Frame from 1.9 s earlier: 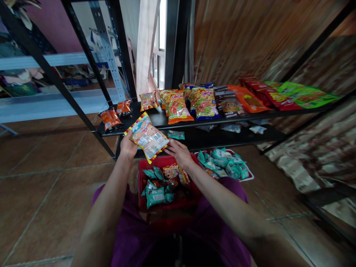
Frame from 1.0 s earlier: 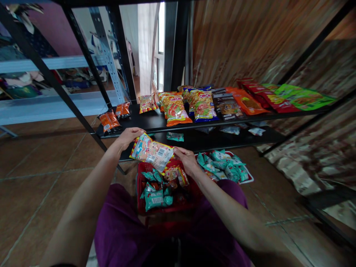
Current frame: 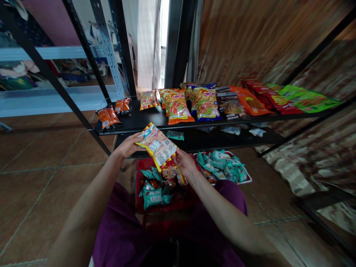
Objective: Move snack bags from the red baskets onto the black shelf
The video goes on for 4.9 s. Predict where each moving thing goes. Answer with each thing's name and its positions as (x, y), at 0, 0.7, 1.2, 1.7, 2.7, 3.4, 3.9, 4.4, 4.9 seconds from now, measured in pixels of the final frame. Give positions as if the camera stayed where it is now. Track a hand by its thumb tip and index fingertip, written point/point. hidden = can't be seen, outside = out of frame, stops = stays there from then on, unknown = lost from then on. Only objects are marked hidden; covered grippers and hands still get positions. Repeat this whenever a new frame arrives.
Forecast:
yellow and red striped snack bag: (157, 146) (155, 140) (165, 131) (158, 132) (160, 135) (155, 142) (154, 143) (154, 142) (148, 137)
left hand: (144, 138)/(146, 134) (148, 127)/(147, 125) (145, 117)/(145, 120) (148, 122)/(151, 122) (154, 139)/(155, 132) (151, 146)/(149, 137) (150, 149)/(149, 137) (150, 149)/(149, 138) (146, 143)/(143, 132)
right hand: (176, 148)/(176, 149) (156, 162)/(156, 141) (177, 132)/(172, 132) (164, 138)/(164, 138) (161, 152)/(166, 149) (169, 130)/(167, 130) (168, 122)/(169, 123) (163, 116)/(166, 123) (157, 122)/(157, 125)

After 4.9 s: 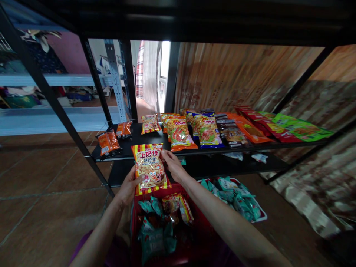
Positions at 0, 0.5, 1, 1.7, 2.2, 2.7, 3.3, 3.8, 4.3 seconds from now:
yellow and red striped snack bag: (150, 168) (148, 141) (149, 124) (150, 125) (150, 127) (151, 129) stops
left hand: (148, 176)/(144, 161) (148, 147)/(142, 137) (149, 127)/(146, 121) (149, 128)/(146, 124) (148, 131)/(145, 126) (147, 125)/(146, 125) (149, 127)/(143, 122) stops
right hand: (160, 152)/(159, 154) (155, 150)/(159, 139) (155, 128)/(159, 122) (156, 127)/(160, 122) (154, 125)/(160, 124) (154, 119)/(158, 122) (156, 120)/(159, 125) (154, 120)/(159, 118) (154, 120)/(158, 120)

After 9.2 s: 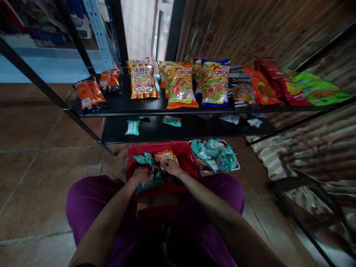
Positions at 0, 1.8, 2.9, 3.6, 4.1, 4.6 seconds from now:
yellow and red striped snack bag: (164, 156) (168, 156) (164, 160) (162, 156) (159, 148) (162, 153)
right hand: (164, 164)/(161, 165) (157, 159)/(155, 156) unknown

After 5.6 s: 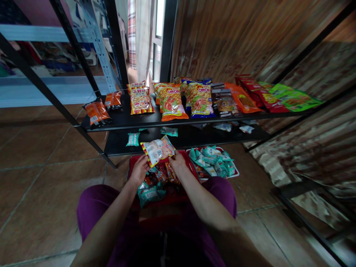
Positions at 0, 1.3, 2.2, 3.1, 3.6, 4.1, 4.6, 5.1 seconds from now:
yellow and red striped snack bag: (159, 151) (153, 159) (165, 169) (151, 154) (155, 154) stops
left hand: (149, 157)/(148, 155) (143, 149)/(140, 151) (157, 179)/(156, 172) (152, 164)/(149, 162) (144, 151)/(146, 151) (142, 144)/(140, 145) stops
right hand: (170, 155)/(169, 151) (171, 152)/(169, 151) (158, 155)/(163, 152) (162, 162)/(165, 162) (163, 165)/(169, 165) (163, 167)/(169, 167) (157, 167)/(161, 168) (156, 170)/(161, 171)

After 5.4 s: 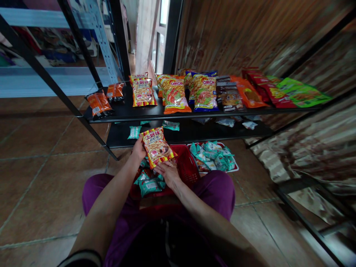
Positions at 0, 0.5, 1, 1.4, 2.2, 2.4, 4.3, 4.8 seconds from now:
left hand: (144, 134)/(149, 136) (151, 138)/(150, 134) (157, 143)/(155, 137) (156, 146)/(154, 140) (156, 152)/(156, 144) (157, 151)/(156, 144) (152, 140)/(152, 139) (153, 142)/(156, 142)
right hand: (157, 162)/(161, 164) (159, 168)/(161, 166) (173, 136)/(173, 132) (172, 133)/(172, 137) (171, 129)/(172, 133) (172, 128)/(172, 131) (159, 156)/(161, 158) (160, 155)/(163, 158)

